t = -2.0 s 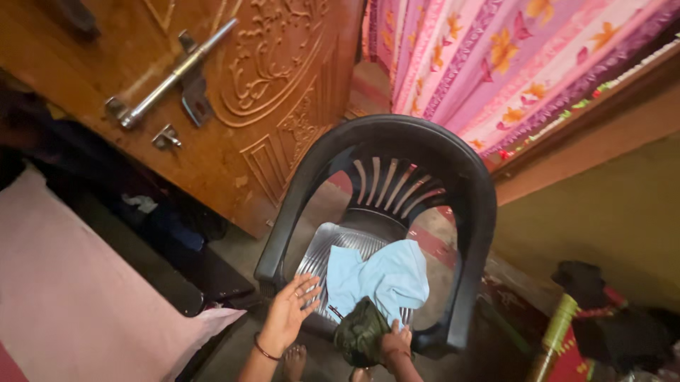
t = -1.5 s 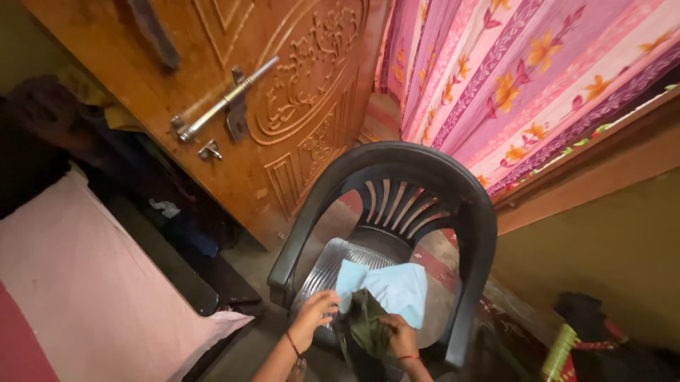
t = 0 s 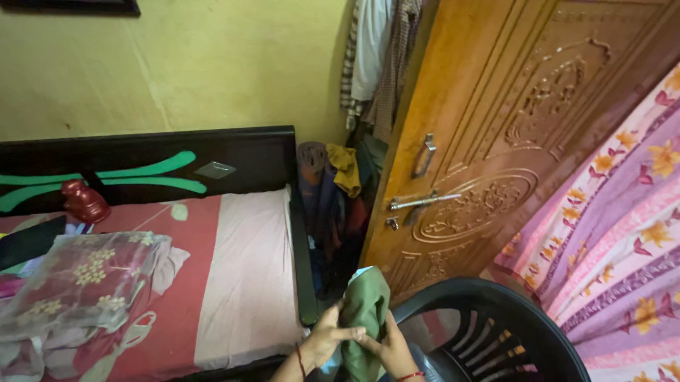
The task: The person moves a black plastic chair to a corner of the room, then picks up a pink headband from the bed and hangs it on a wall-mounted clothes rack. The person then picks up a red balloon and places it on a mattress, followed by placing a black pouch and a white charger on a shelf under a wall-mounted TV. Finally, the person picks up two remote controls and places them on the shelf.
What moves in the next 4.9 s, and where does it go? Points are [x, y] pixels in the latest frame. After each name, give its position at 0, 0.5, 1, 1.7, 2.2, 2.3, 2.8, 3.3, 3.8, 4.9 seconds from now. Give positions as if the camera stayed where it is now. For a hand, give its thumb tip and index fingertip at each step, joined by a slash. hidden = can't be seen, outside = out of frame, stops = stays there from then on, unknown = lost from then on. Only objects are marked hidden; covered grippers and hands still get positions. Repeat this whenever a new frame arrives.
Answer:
bundle of light blue and dark green cloths: [364, 313] [332, 290] [289, 248] [315, 236] [311, 237] [312, 234] [331, 197] stops
black plastic chair: [478, 345] [478, 345] [478, 345] [478, 345] [478, 345] [478, 345] [478, 345] [455, 325] [450, 328] [394, 348]
left hand: [362, 331]/[360, 297] [346, 318]/[335, 291] [307, 258]/[294, 253] [347, 269]/[342, 253] [344, 263]/[339, 255] [343, 261]/[340, 252] [352, 271]/[354, 256] [395, 278]/[400, 264] [402, 307]/[409, 287] [413, 285]/[411, 271]
right hand: [359, 337]/[372, 305] [341, 329]/[342, 302] [329, 297]/[336, 275] [346, 286]/[347, 270] [338, 287]/[337, 277] [339, 288]/[338, 280] [363, 295]/[372, 282] [473, 337]/[504, 333] [501, 363]/[550, 371] outside

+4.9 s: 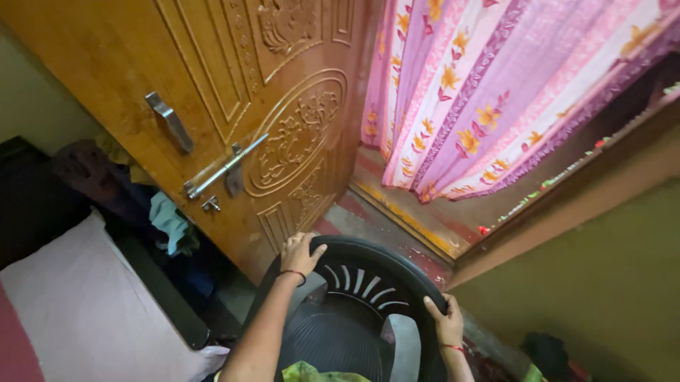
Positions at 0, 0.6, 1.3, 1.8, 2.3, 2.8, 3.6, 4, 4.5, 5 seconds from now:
black plastic chair: [345, 318] [344, 340] [327, 378] outside outside outside outside outside outside outside
left hand: [324, 247]/[313, 235] [304, 285]/[286, 274] [284, 340]/[263, 333] [255, 370]/[234, 362] outside outside outside outside outside outside
right hand: [426, 300]/[434, 299] [429, 326]/[442, 325] [421, 356]/[429, 359] [396, 344]/[404, 343] [357, 349]/[367, 349] outside outside outside outside outside

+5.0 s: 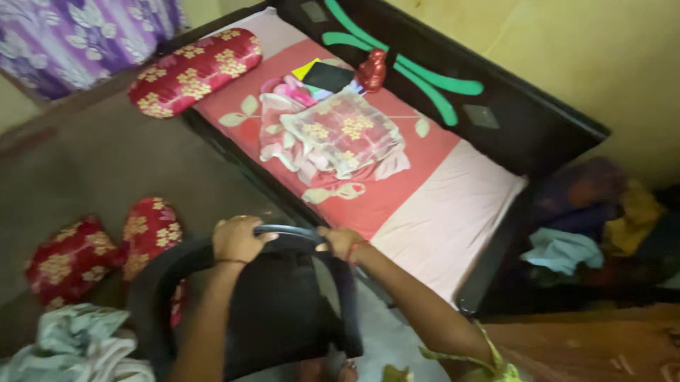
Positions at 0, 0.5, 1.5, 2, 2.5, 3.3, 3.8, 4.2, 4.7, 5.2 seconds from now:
black plastic chair: [255, 306] [264, 301] [257, 304] [255, 298] [252, 298] [244, 288] [227, 269] [211, 256] [211, 201] [125, 155]
left hand: [277, 236]/[259, 227] [284, 232]/[269, 219] [280, 232]/[265, 223] [279, 229]/[264, 222] [276, 227]/[261, 220] [264, 226]/[248, 219] [241, 220]/[226, 210] [179, 205]/[155, 194] [149, 197]/[128, 203] [39, 179]/[34, 188]
right hand: [318, 248]/[321, 234] [325, 245]/[327, 226] [322, 244]/[322, 227] [320, 242]/[321, 228] [318, 242]/[321, 230] [310, 238]/[312, 227] [292, 226]/[295, 207] [276, 206]/[281, 192] [263, 156]/[268, 148] [170, 99]/[175, 95]

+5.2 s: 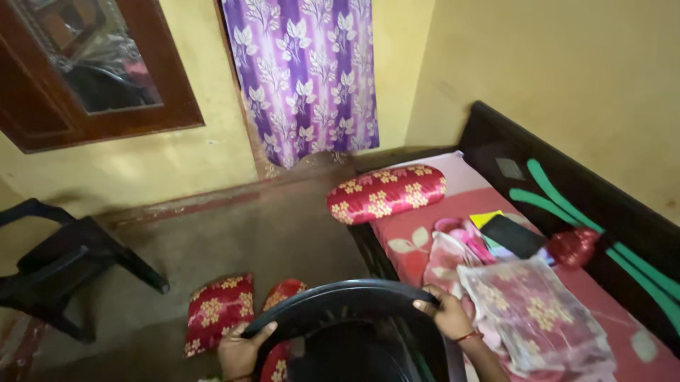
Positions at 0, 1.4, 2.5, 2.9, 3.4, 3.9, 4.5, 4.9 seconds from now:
black plastic chair: [348, 337] [249, 167] [322, 145] [359, 144] [397, 138] [417, 154] [429, 144] [419, 137]
left hand: [272, 325]/[262, 325] [198, 154]/[187, 161] [305, 112]/[301, 112] [346, 114]/[345, 114] [397, 109]/[396, 107] [414, 119]/[414, 115] [436, 123]/[435, 122] [428, 116]/[426, 116]
right hand: [416, 303]/[418, 297] [300, 141]/[302, 140] [371, 168]/[377, 168] [389, 172]/[400, 174] [423, 174]/[429, 177] [444, 197]/[452, 200] [456, 163]/[461, 169] [455, 151]/[467, 153]

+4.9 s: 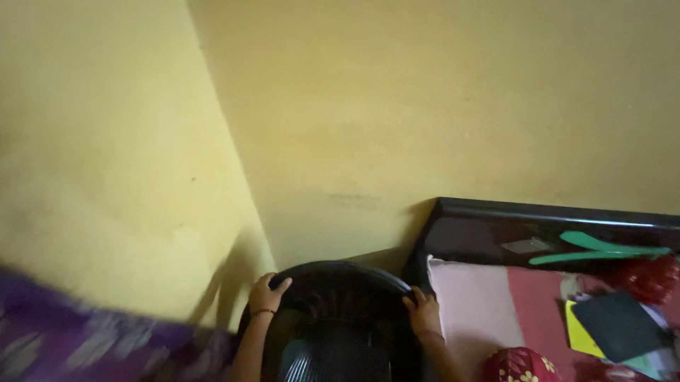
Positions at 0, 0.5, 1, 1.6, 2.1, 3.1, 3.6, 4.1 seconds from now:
black plastic chair: [335, 324] [303, 337] [304, 343] [310, 355] outside hidden hidden hidden
left hand: [291, 277]/[274, 272] [246, 292]/[229, 285] [242, 301]/[230, 290] [249, 317]/[233, 302] outside unknown
right hand: [403, 295]/[412, 283] [362, 296]/[371, 263] [364, 303]/[370, 264] [370, 332]/[380, 294] outside unknown

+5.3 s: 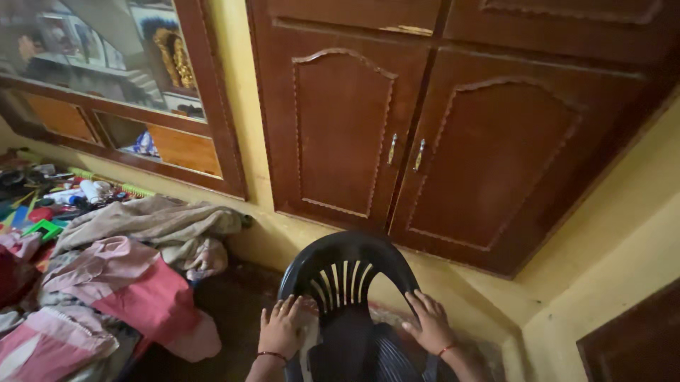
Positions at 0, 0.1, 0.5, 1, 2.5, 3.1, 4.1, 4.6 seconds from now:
black plastic chair: [351, 313] [353, 312] [344, 305] [335, 305] [307, 343] [284, 379] outside outside
left hand: [302, 329]/[298, 298] [305, 317]/[300, 288] [298, 303]/[285, 276] [285, 330]/[269, 305] [276, 335]/[258, 343] outside outside unknown
right hand: [405, 326]/[408, 294] [403, 318]/[406, 286] [372, 279]/[374, 251] [350, 249]/[349, 221] [305, 295]/[304, 278] [279, 341]/[273, 324] outside outside

